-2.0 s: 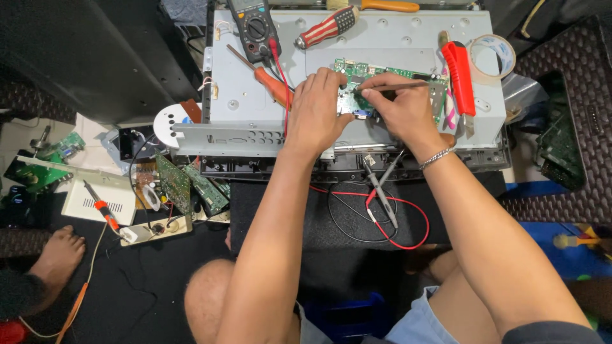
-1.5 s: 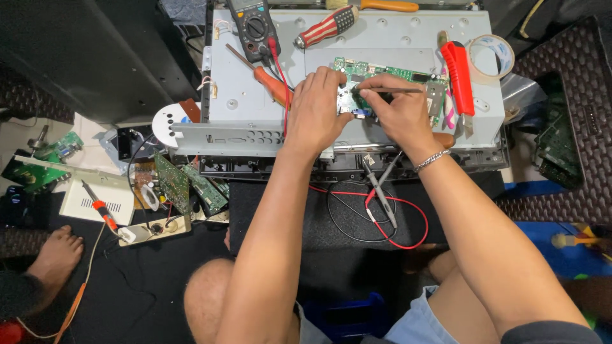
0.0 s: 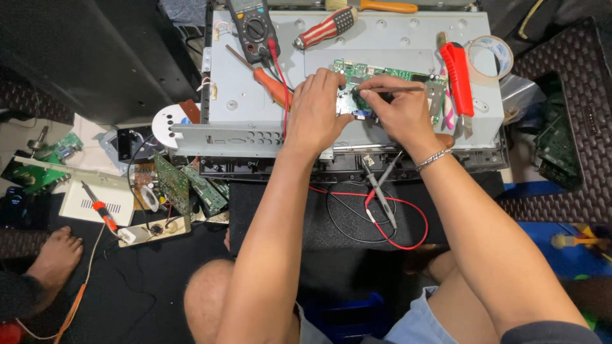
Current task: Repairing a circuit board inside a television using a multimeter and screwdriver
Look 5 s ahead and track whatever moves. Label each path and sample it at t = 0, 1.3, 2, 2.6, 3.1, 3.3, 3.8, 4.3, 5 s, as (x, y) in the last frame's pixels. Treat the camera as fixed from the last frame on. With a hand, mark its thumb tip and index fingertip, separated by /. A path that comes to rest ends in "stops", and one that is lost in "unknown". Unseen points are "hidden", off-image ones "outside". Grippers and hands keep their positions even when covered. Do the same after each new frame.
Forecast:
metal tweezers: (391, 90) (392, 107) (390, 112) (386, 108) (387, 107) (391, 103) (461, 53) hidden hidden
pink and white toothbrush: (447, 94) (447, 94) (447, 94) (447, 94) (447, 94) (447, 94) (447, 94) (460, 81) (447, 66)
right hand: (362, 92)/(359, 87) (363, 99)/(361, 95) (363, 98)/(362, 96) (362, 96)/(360, 93) (362, 95)/(360, 91) (367, 90)/(369, 84) (442, 73)/(449, 73) (449, 108)/(450, 99) (465, 76)/(444, 71)

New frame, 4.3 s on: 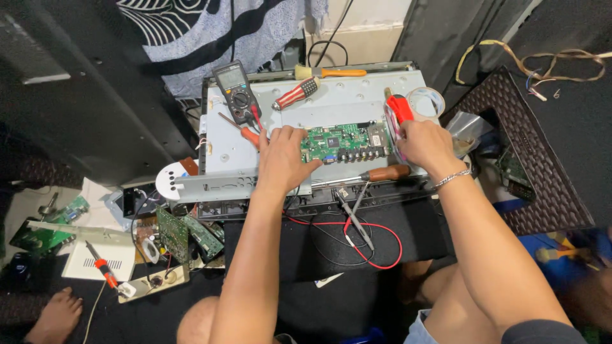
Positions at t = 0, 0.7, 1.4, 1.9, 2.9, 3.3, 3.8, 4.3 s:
pink and white toothbrush: (392, 122) (368, 113) (341, 169) (333, 161) (332, 167) (325, 164) (330, 153) (378, 116)
left hand: (317, 164)/(305, 137) (319, 164)/(308, 140) (317, 165)/(308, 142) (321, 164)/(307, 141) (318, 167)/(306, 141) (320, 167)/(306, 141) (320, 167)/(307, 140) (337, 164)/(319, 133)
right hand: (401, 142)/(402, 136) (402, 117)/(387, 115) (350, 191)/(344, 181) (332, 186)/(328, 160) (346, 192)/(339, 170) (342, 187)/(333, 170) (344, 170)/(332, 154) (391, 122)/(387, 109)

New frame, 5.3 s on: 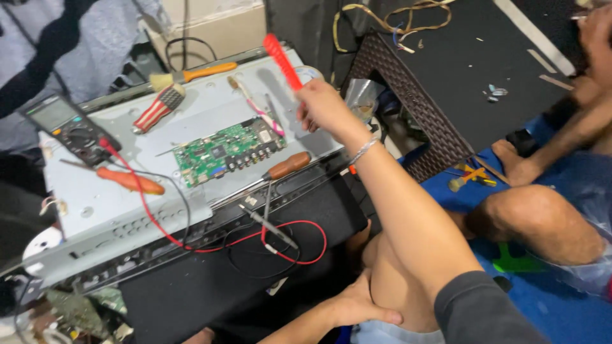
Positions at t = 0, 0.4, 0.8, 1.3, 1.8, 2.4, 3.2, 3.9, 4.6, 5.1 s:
red utility knife: (286, 69) (333, 62) (256, 116) (233, 127) (231, 131) (233, 115) (233, 116) (239, 115) (235, 123) (236, 120)
left hand: (399, 320)/(376, 267) (339, 270)/(323, 255) (212, 192)/(176, 151) (217, 180)/(183, 152) (213, 178)/(186, 151) (212, 179)/(185, 151) stops
right hand: (298, 95)/(302, 99) (303, 49)/(284, 71) (208, 140)/(208, 131) (196, 155)/(195, 145) (196, 159)/(196, 151) (206, 148)/(203, 141) (207, 148)/(204, 145) (204, 147)/(204, 141) (202, 152)/(201, 144) (208, 152)/(205, 145)

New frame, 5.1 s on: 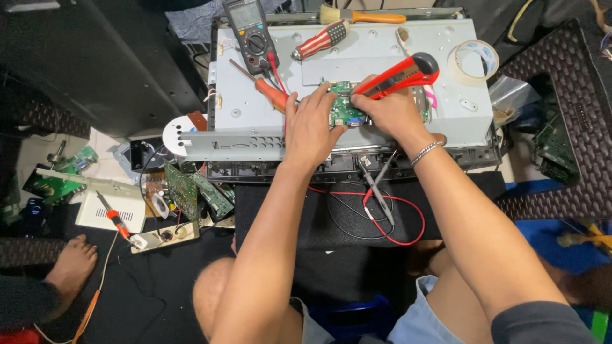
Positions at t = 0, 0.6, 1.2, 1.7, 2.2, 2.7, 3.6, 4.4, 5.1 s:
right hand: (354, 100)/(354, 92) (361, 98)/(359, 91) (356, 102)/(355, 92) (354, 105)/(353, 96) (350, 104)/(350, 96) (349, 106)/(350, 96) (350, 104)/(351, 94) (342, 95)/(345, 89) (342, 100)/(344, 93)

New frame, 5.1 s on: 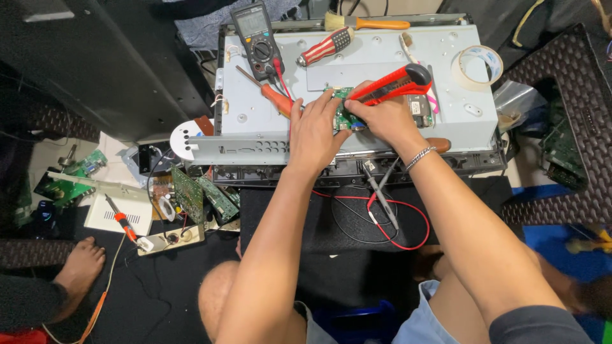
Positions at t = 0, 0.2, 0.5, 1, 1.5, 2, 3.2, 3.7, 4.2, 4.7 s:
red utility knife: (390, 86) (390, 85) (390, 87) (390, 88) (390, 90) (387, 93) (389, 80) (389, 76) (444, 60) (462, 76)
left hand: (349, 134)/(338, 100) (349, 135)/(338, 101) (349, 135)/(339, 101) (349, 136)/(339, 101) (348, 136)/(339, 101) (345, 135)/(337, 105) (347, 132)/(339, 100) (348, 132)/(338, 99) (351, 136)/(343, 88) (365, 128)/(353, 90)
right hand: (346, 105)/(348, 98) (346, 105)/(349, 99) (346, 105)/(348, 98) (347, 105)/(348, 97) (346, 104)/(348, 98) (349, 109)/(345, 105) (350, 101)/(346, 101) (349, 100)/(346, 100) (387, 66)/(391, 69) (459, 109)/(468, 106)

